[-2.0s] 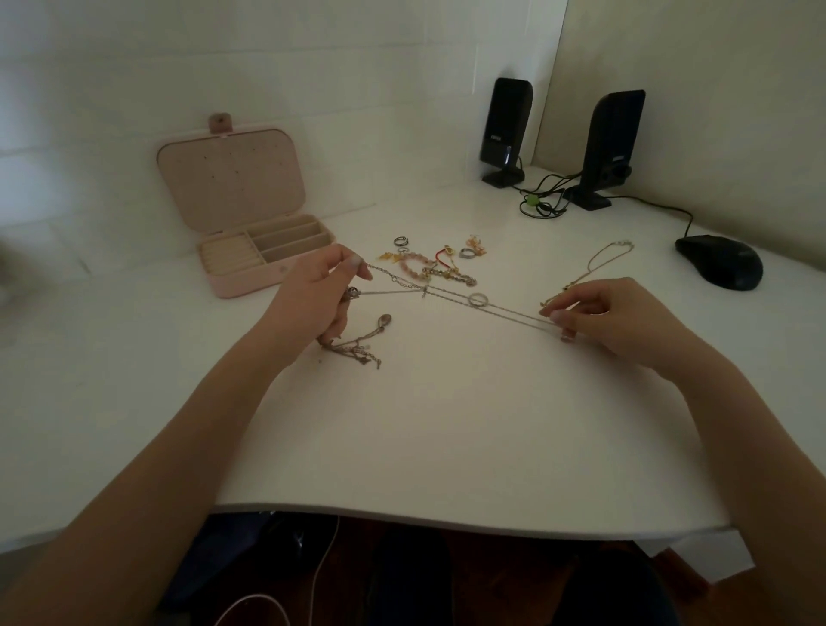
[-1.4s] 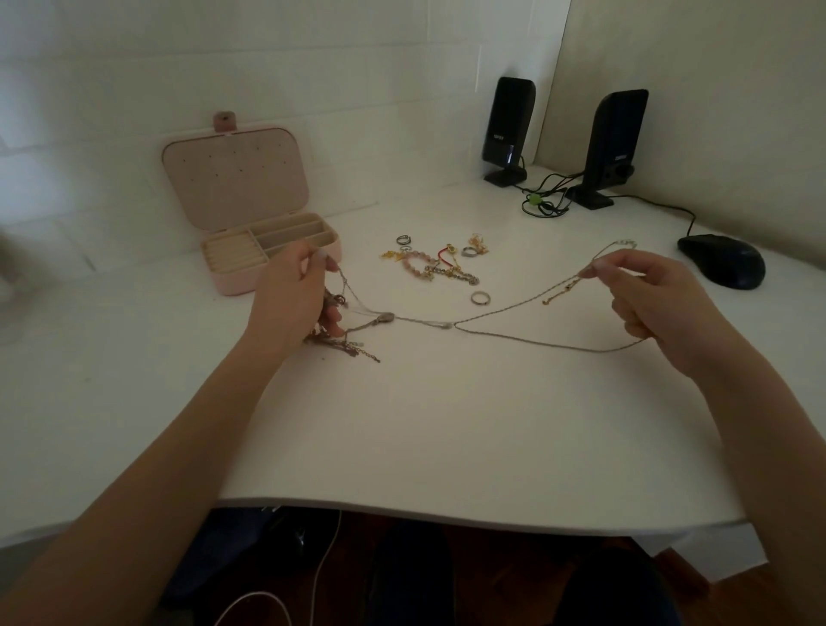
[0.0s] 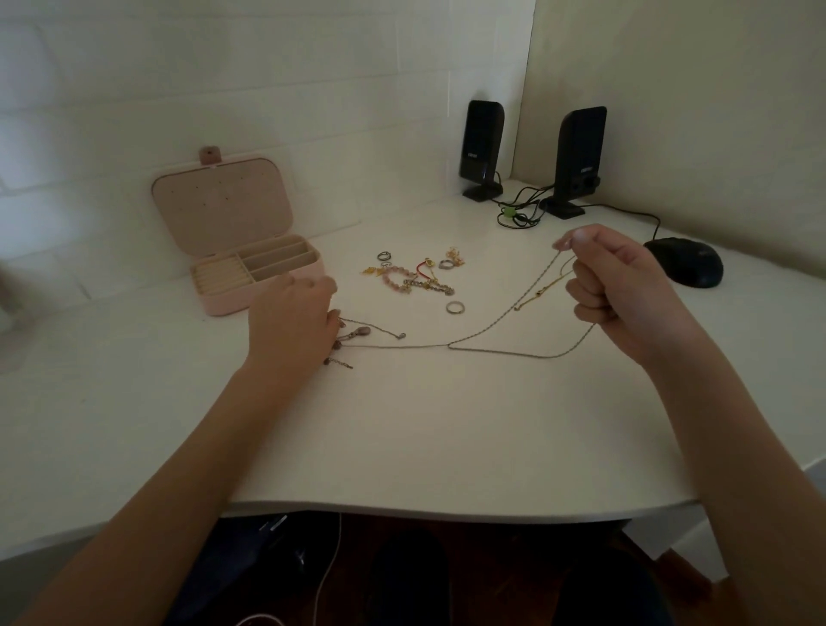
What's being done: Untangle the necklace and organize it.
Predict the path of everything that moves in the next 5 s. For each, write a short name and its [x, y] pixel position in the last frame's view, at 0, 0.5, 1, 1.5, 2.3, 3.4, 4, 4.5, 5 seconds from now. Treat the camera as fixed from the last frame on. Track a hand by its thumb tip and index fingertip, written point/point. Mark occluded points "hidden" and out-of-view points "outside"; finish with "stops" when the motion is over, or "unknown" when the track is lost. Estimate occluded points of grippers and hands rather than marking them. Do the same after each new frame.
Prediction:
silver twisted chain necklace: [529, 323] [540, 299] [536, 283] [583, 288] [606, 286] [603, 348] [607, 317] [630, 304] [613, 311]
tangled bunch of chains: [338, 341] [312, 347] [312, 347] [312, 347] [294, 345] [358, 353] [358, 353] [358, 353] [349, 347]
thin pendant necklace: [400, 346] [414, 330] [430, 311] [419, 308] [410, 306] [443, 336] [489, 358] [510, 364] [475, 323]
left hand: [333, 302]/[329, 290] [450, 306]/[467, 314] [417, 315]/[417, 318] [373, 331]/[358, 332] [331, 304]/[301, 322] [301, 227]/[303, 255] [495, 312]/[503, 322] [465, 359]/[460, 355] [369, 273]/[363, 266]
right hand: [574, 236]/[556, 250] [612, 199]/[586, 213] [629, 198]/[612, 213] [685, 229]/[694, 232] [705, 234]/[719, 235] [658, 251]/[662, 257] [668, 191]/[670, 195] [712, 159]/[726, 160] [702, 205]/[715, 207]

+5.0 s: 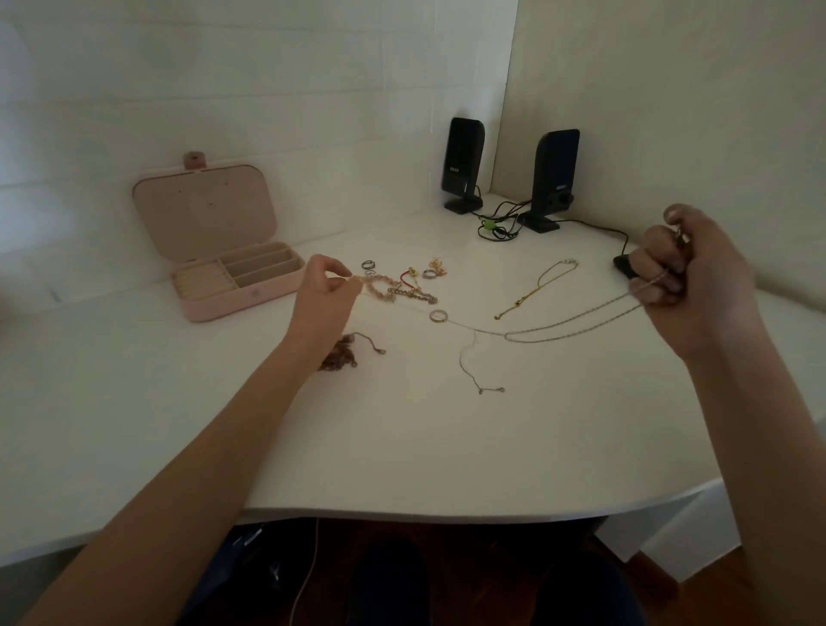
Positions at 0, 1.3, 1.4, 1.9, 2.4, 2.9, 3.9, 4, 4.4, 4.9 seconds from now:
silver twisted chain necklace: [587, 320] [540, 345] [522, 347] [512, 336] [474, 325] [445, 342] [471, 300] [470, 306] [455, 326] [456, 309]
tangled bunch of chains: [339, 352] [333, 351] [322, 351] [315, 344] stops
thin pendant necklace: [458, 330] [466, 372] [446, 368] [468, 379] [481, 382] [445, 380] [403, 310] [407, 311] [416, 313] [359, 357]
left hand: [355, 281]/[350, 274] [426, 395]/[423, 336] [415, 390]/[395, 330] [436, 365]/[436, 363] [478, 357]/[474, 328] [442, 307]/[441, 333] [395, 304]/[409, 328] [396, 307]/[409, 330] [409, 297]/[412, 313] [404, 262]/[414, 281]
right hand: [665, 224]/[677, 226] [569, 234]/[560, 244] [558, 236]/[549, 245] [522, 232]/[518, 239] [489, 225]/[486, 235] [437, 343]/[453, 366] [500, 268]/[488, 305] [503, 265]/[490, 301] [484, 271]/[466, 294] [462, 299]/[450, 313]

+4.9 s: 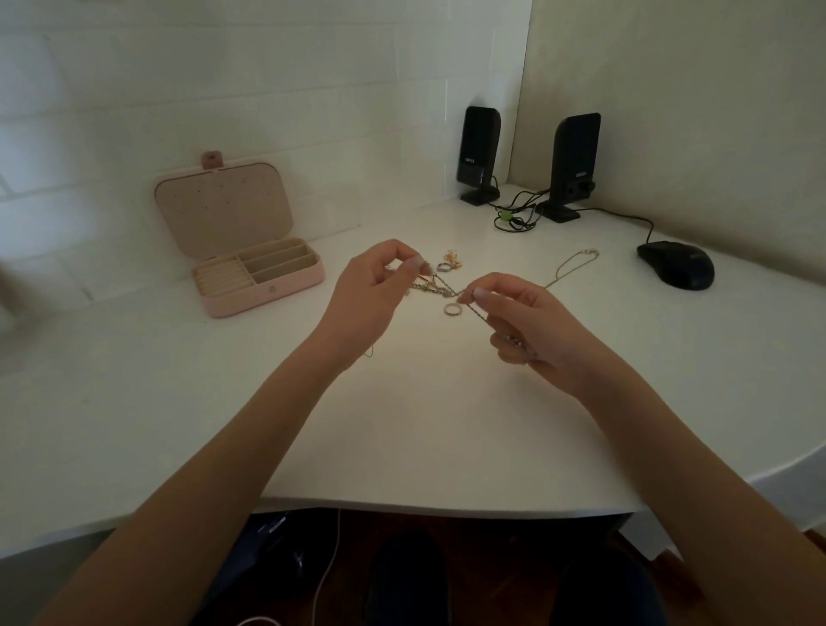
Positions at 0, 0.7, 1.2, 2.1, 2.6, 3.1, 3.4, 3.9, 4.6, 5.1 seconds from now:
silver twisted chain necklace: [467, 302] [479, 275] [478, 326] [477, 337] [466, 338] [477, 346] stops
thin pendant necklace: [370, 351] [365, 356] [392, 341] [440, 314] hidden hidden hidden [433, 349] [428, 346] [424, 351]
left hand: [414, 255]/[425, 274] [405, 271]/[416, 286] [444, 286]/[464, 299] [470, 312]/[462, 301] [438, 284]/[442, 291] [451, 296]/[447, 308] [439, 293]/[444, 307] [442, 297]/[451, 309] [435, 290]/[441, 298] [437, 292]/[439, 300]
right hand: [474, 292]/[462, 306] [513, 260]/[507, 273] [524, 258]/[530, 272] [468, 298]/[463, 303] [476, 293]/[473, 301] [482, 283]/[473, 293] stops

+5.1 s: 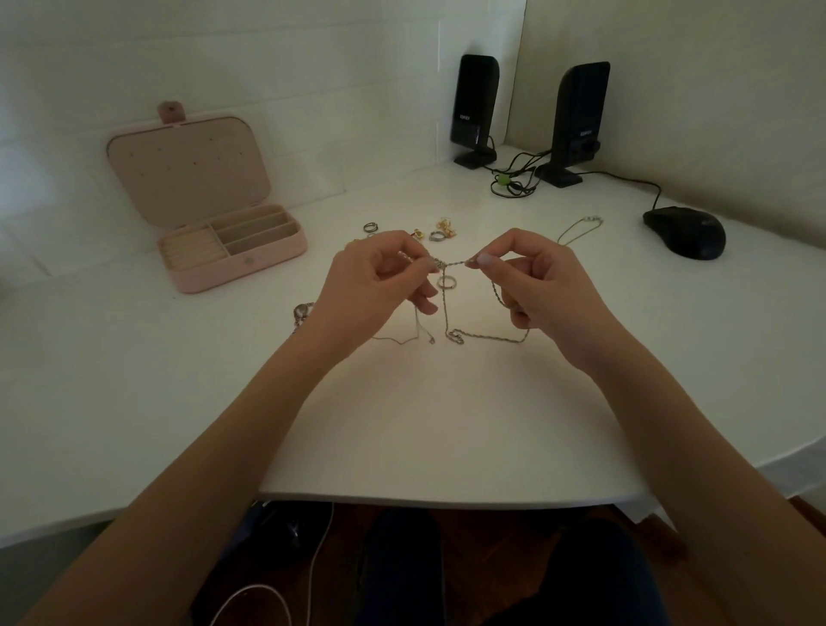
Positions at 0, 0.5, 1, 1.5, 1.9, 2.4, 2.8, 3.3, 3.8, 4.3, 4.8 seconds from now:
silver twisted chain necklace: [472, 323] [481, 320] [494, 316] [504, 314] [519, 301] [522, 299] [508, 305] [565, 274] [593, 273] [562, 284] [562, 284]
tangled bunch of chains: [303, 314] [303, 314] [303, 314] [303, 314] [303, 314] [303, 314] [303, 314] [303, 314] [303, 314] [303, 314] [283, 328]
thin pendant necklace: [416, 329] [430, 293] [436, 303] [391, 332] [381, 305] [208, 374] stops
left hand: [429, 263]/[432, 272] [443, 261]/[450, 279] [401, 295]/[407, 314] [331, 298]/[301, 311] [299, 234]/[281, 248] [371, 283]/[359, 298] [500, 297]/[492, 292] [496, 285]/[495, 292] [536, 304]/[546, 305] [409, 313]/[417, 307] [273, 336]/[279, 308]
right hand: [478, 255]/[474, 270] [484, 250]/[478, 262] [503, 237]/[493, 250] [529, 222]/[516, 234] [554, 214]/[539, 221] [525, 220]/[513, 228] [491, 235]/[479, 245] [634, 208]/[622, 212] [622, 230]/[620, 226] [556, 226]/[539, 214] [301, 330]/[295, 322]

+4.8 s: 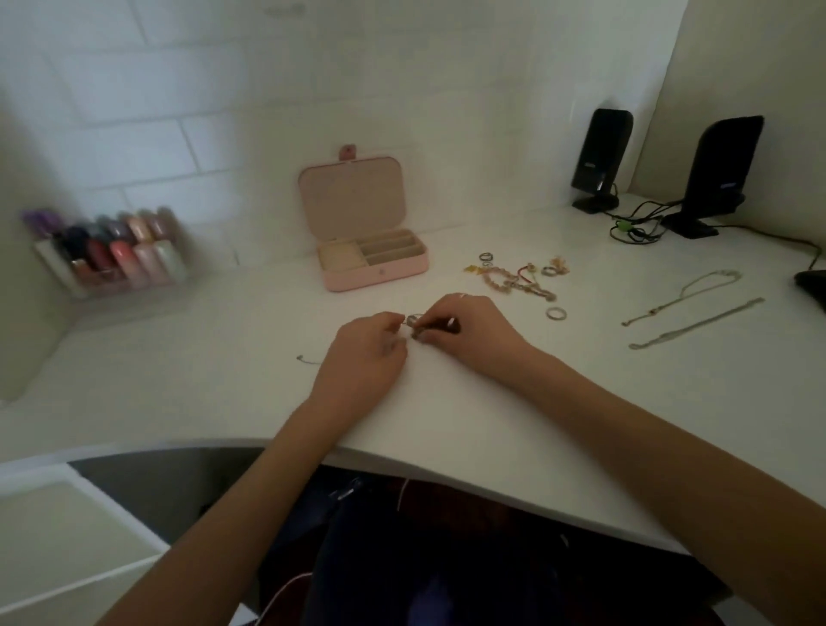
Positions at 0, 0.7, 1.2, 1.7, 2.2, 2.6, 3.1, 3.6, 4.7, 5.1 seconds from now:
tangled bunch of chains: [413, 325] [444, 317] [459, 324] [478, 318] [457, 259] [404, 266] [386, 288] hidden [379, 325] [367, 323]
thin pendant necklace: [310, 361] [427, 285] [388, 319] [442, 338] [464, 328] [441, 335] [446, 331] [450, 323] [456, 296] [454, 286]
left hand: [397, 335]/[404, 313] [382, 282]/[392, 288] [338, 282]/[338, 288] [427, 323]/[411, 318] [456, 287]/[464, 293] [383, 230]/[409, 243] [361, 235]/[386, 249] [459, 273]/[473, 280] [383, 260]/[393, 274] [392, 293]/[391, 300]
right hand: [418, 334]/[413, 326] [460, 279]/[462, 282] [500, 255]/[501, 270] [527, 222]/[516, 235] [505, 160]/[490, 171] [461, 247]/[457, 255] [454, 319]/[464, 319] [476, 229]/[477, 236] [524, 231]/[528, 237] [527, 227]/[534, 230]

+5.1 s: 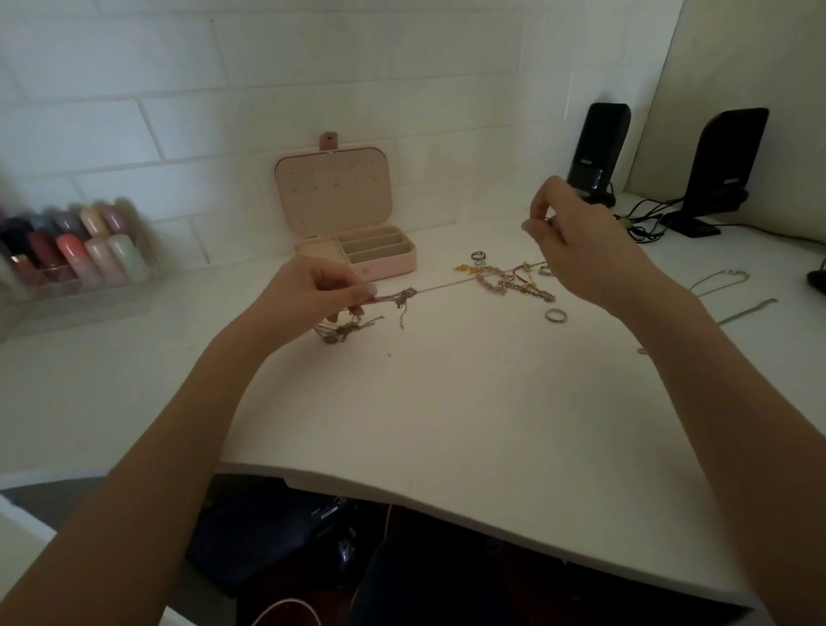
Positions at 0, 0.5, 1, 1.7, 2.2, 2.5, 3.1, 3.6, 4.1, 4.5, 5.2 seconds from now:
tangled bunch of chains: [343, 324] [321, 333] [311, 333] [301, 327] [301, 327] [301, 327] [301, 327] [301, 327] [293, 330] [276, 334] [277, 342]
thin pendant necklace: [445, 285] [444, 274] [447, 250] [457, 316] [460, 315] [471, 272] [483, 232] [456, 288] [432, 363] [395, 353] [456, 289]
left hand: [375, 291]/[375, 299] [350, 314]/[342, 317] [341, 300]/[339, 316] [488, 249]/[484, 248] [472, 245]/[476, 255] [458, 234]/[448, 254] [342, 260]/[340, 302] [349, 312]/[352, 309] [324, 285]/[337, 278] [332, 263]/[347, 259] [321, 302]/[331, 302]
right hand: [526, 217]/[534, 221] [604, 157]/[598, 162] [602, 164]/[589, 168] [491, 194]/[500, 201] [509, 192]/[513, 197] [509, 195]/[521, 206] [556, 188]/[568, 190] [505, 210]/[512, 217] [511, 357]/[513, 351] [346, 332]/[347, 309] [450, 240]/[447, 246]

